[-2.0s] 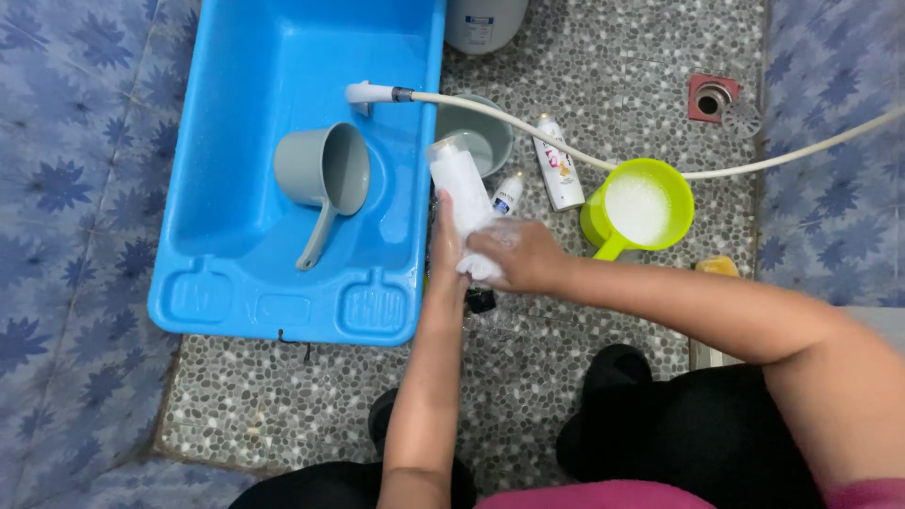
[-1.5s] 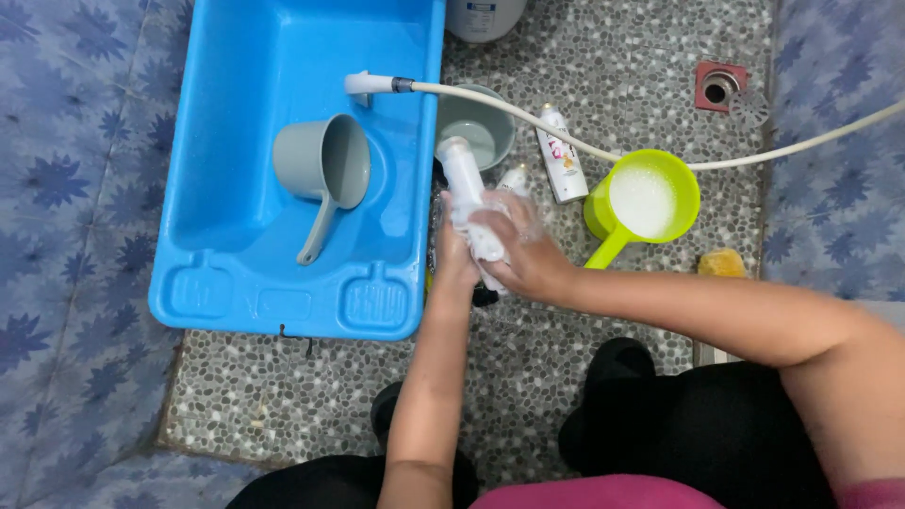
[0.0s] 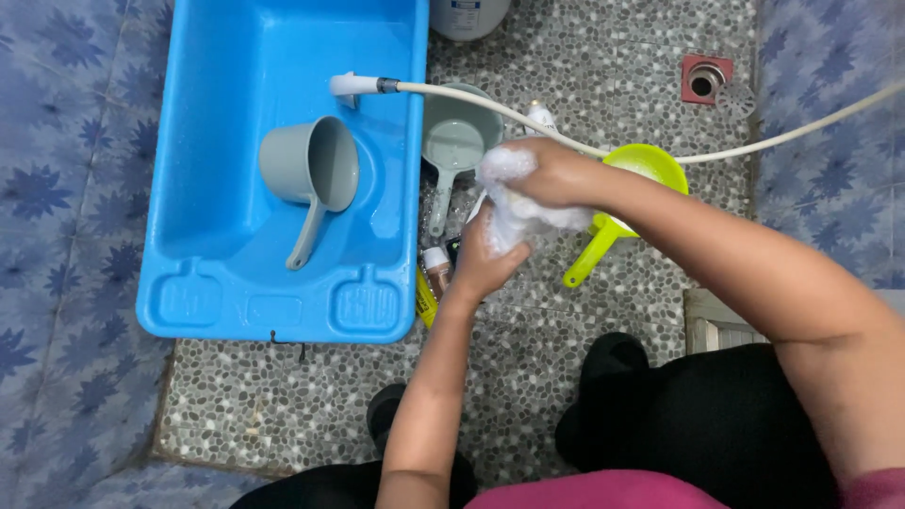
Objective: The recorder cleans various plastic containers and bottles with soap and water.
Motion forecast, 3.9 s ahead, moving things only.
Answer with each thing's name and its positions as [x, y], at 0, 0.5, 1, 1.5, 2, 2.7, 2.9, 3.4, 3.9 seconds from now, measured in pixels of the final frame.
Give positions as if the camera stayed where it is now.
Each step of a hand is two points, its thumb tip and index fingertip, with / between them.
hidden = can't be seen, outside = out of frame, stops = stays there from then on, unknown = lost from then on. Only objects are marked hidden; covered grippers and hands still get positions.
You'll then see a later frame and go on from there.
plain white bottle: [505, 219] [418, 213] [424, 216] [428, 205] [475, 234] [445, 226] [469, 216] [511, 219] [532, 262]
soapy white washcloth: [520, 181] [483, 234] [484, 233] [489, 227] [479, 199] [485, 222] [480, 206] [531, 217] [635, 199]
left hand: [530, 240]/[515, 194] [376, 195]/[411, 180] [381, 198]/[411, 196] [410, 195]/[436, 184] [444, 201]/[484, 188] [414, 203]/[445, 190] [445, 197]/[475, 186] [480, 199]/[509, 190] [536, 254]/[512, 240]
right hand: [500, 183]/[485, 167] [473, 256]/[469, 220] [470, 271]/[468, 213] [471, 254]/[478, 216] [464, 230]/[465, 199] [471, 242]/[467, 228] [465, 225]/[470, 200] [513, 221]/[520, 202] [617, 195]/[624, 179]

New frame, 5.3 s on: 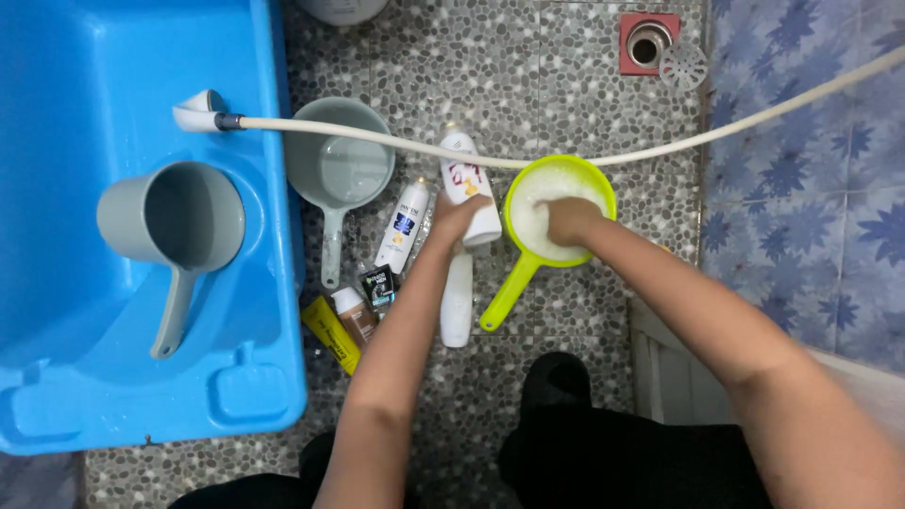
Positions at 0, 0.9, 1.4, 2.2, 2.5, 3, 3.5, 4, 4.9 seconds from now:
white Pantene bottle with pink label: [468, 187] [382, 252] [385, 241] [351, 273] [319, 267] [415, 301] [429, 306] [438, 305] [337, 293]
soapy white washcloth: [544, 215] [420, 283] [400, 281] [394, 272] [386, 274] [381, 207] [394, 189] [486, 204] [442, 282]
left hand: [487, 206]/[468, 193] [390, 264]/[381, 218] [375, 246]/[391, 217] [347, 269]/[369, 212] [338, 265]/[383, 220] [413, 268]/[433, 246] [463, 294]/[454, 249] [471, 309]/[451, 256] [323, 260]/[342, 227]
right hand: [544, 239]/[528, 212] [419, 307]/[394, 266] [394, 285]/[370, 237] [372, 310]/[353, 251] [366, 302]/[354, 229] [361, 237]/[346, 173] [368, 252]/[352, 191] [412, 197]/[417, 195] [415, 288]/[402, 256]

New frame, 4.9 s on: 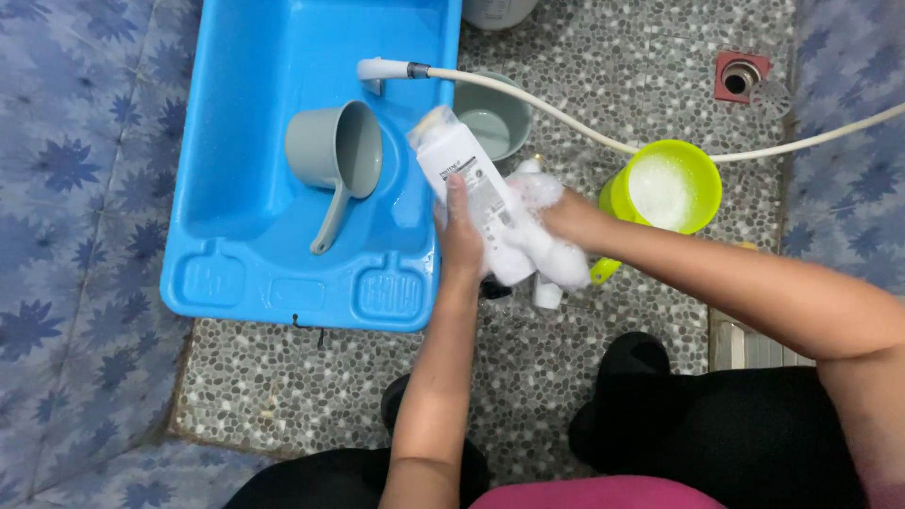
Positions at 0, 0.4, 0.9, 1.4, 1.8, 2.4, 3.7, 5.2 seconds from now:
white Pantene bottle with pink label: [474, 198] [482, 203] [505, 210] [546, 211] [604, 211] [564, 241] [613, 239] [613, 239]
white Pantene bottle with blue label: [527, 170] [527, 170] [527, 170] [527, 170] [527, 170] [527, 170] [596, 227] [616, 156]
soapy white washcloth: [544, 226] [549, 204] [551, 206] [526, 225] [632, 159] [653, 211] [574, 203] [623, 61]
left hand: [457, 178]/[469, 162] [456, 187]/[485, 173] [474, 178]/[511, 167] [478, 187]/[521, 179] [545, 224]/[549, 214] [531, 242]/[517, 235] [540, 214]/[565, 213] [569, 116]/[596, 123]
right hand: [521, 225]/[513, 198] [530, 194]/[526, 176] [519, 205]/[519, 169] [502, 242]/[506, 204] [603, 149]/[611, 144] [632, 236]/[650, 220] [565, 231]/[569, 203] [592, 74]/[600, 49]

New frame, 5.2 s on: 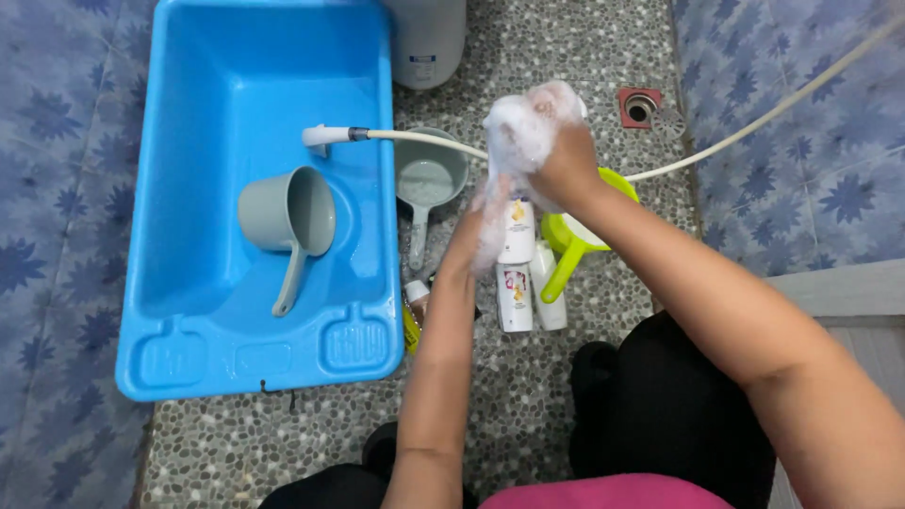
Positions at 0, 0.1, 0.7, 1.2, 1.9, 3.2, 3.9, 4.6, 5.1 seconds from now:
white Pantene bottle with blue label: [516, 215] [519, 214] [549, 185] [505, 146] [451, 161] [473, 276] [481, 281] stops
gray-green plastic water dipper: [427, 170] [427, 170] [427, 170] [427, 170] [427, 170] [427, 170] [400, 165] [473, 186] [521, 143]
soapy white washcloth: [523, 131] [528, 130] [572, 150] [522, 182] [490, 204] [586, 222] [583, 234] [586, 206] [544, 90]
left hand: [495, 178]/[521, 178] [511, 187]/[516, 168] [546, 222]/[535, 170] [495, 160]/[503, 151] [431, 154]/[451, 156] [479, 275]/[470, 286] [432, 241]/[402, 215] [420, 256]/[416, 240] [494, 238]/[488, 224]
right hand: [503, 145]/[504, 126] [516, 130]/[516, 113] [547, 144]/[540, 136] [496, 194]/[497, 172] [483, 226]/[481, 182] [581, 227]/[581, 222] [579, 256]/[589, 251] [573, 209]/[571, 213] [524, 101]/[519, 69]

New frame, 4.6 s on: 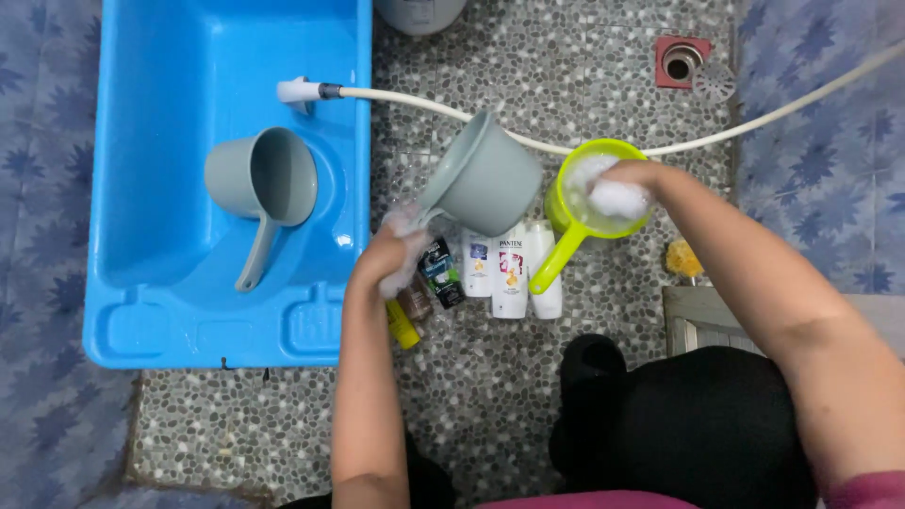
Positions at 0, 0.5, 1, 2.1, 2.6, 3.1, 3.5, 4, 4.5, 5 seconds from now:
gray-green plastic water dipper: [484, 177] [592, 197] [593, 236] hidden [567, 144] [649, 198] [561, 157] [541, 161] hidden [612, 234]
soapy white washcloth: [608, 191] [578, 68] [547, 81] [630, 7] [499, 138] [554, 52] [538, 17] [535, 85] [561, 56] [547, 59]
left hand: [424, 234]/[421, 216] [504, 224]/[499, 208] [506, 229]/[498, 196] [467, 234]/[475, 196] [463, 169]/[488, 170] [514, 193]/[515, 186] [480, 180]/[456, 149] [440, 166]/[447, 174] [476, 197]/[469, 210] [504, 212]/[507, 206]
right hand: [593, 194]/[590, 196] [553, 79]/[551, 39] [532, 80]/[522, 45] [579, 21]/[570, 16] [458, 176]/[458, 136] [518, 74]/[520, 38] [505, 48]/[488, 9] [519, 90]/[524, 48] [536, 56]/[520, 23] [525, 75]/[516, 54]

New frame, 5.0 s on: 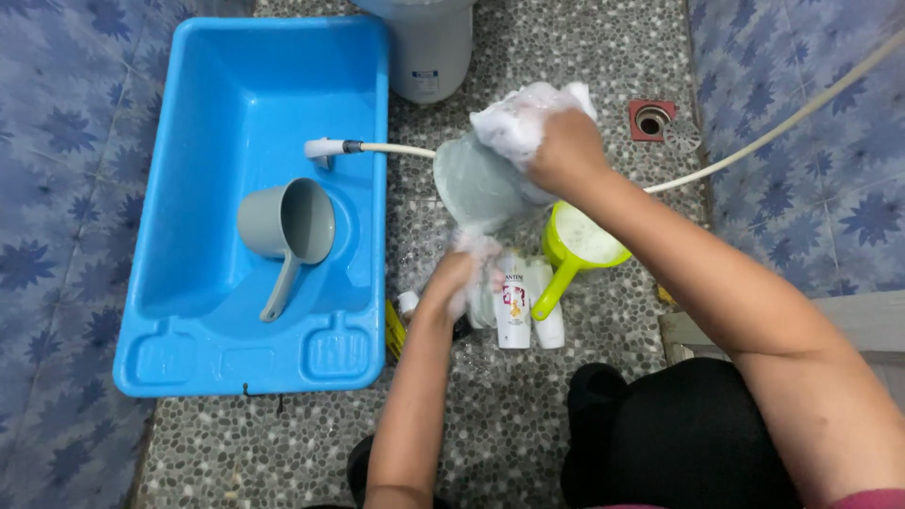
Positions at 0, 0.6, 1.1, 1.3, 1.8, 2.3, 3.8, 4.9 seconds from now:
gray-green plastic water dipper: [489, 177] [546, 199] [406, 162] [383, 163] [441, 162] [487, 152] [558, 161] [552, 215]
soapy white washcloth: [520, 122] [570, 126] [491, 170] [462, 246] [523, 147] [537, 157] [535, 174] [528, 162]
left hand: [497, 249]/[500, 244] [493, 259]/[491, 231] [478, 227]/[488, 227] [436, 223]/[448, 215] [463, 219]/[485, 234] [488, 226]/[501, 232] [542, 253]/[549, 252] [519, 262]/[521, 279]
right hand: [503, 134]/[496, 119] [551, 131]/[534, 123] [476, 175]/[481, 160] [452, 259]/[449, 238] [514, 148]/[513, 127] [490, 161]/[496, 132] [512, 193]/[510, 168] [525, 189]/[507, 165]

